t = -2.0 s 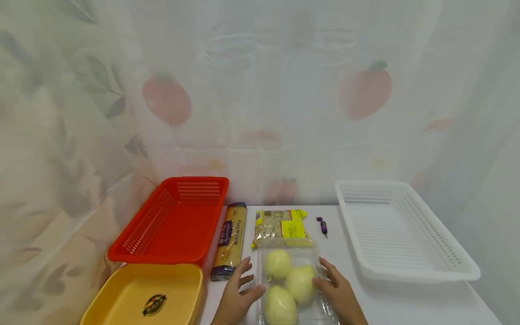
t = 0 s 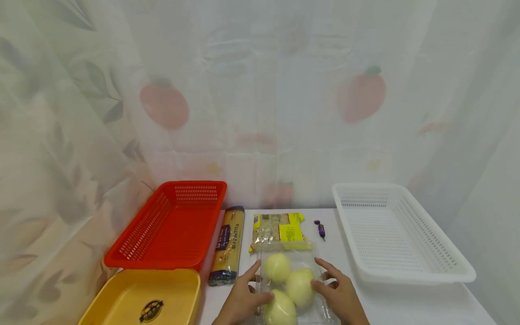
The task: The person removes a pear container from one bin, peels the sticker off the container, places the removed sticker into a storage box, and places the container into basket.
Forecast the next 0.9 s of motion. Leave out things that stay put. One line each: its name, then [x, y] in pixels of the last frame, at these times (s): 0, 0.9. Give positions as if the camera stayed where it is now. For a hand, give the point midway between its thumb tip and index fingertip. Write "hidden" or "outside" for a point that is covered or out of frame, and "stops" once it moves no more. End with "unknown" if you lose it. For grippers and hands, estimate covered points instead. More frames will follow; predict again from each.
clear plastic container of pears: [293, 287] [275, 270]
left hand: [261, 278] [247, 262]
right hand: [308, 271] [288, 260]

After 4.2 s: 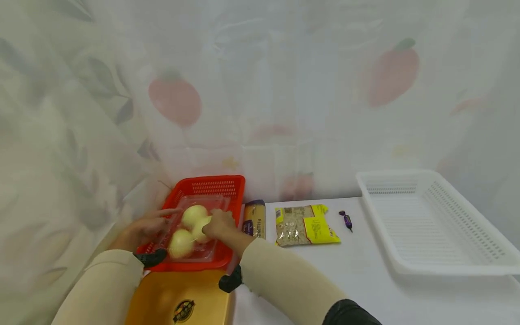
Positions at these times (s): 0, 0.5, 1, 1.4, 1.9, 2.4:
left hand: [167, 221] [169, 226] [169, 227] [167, 230] [173, 225] [189, 219]
right hand: [200, 224] [202, 233] [199, 237] [200, 237] [199, 232] [215, 225]

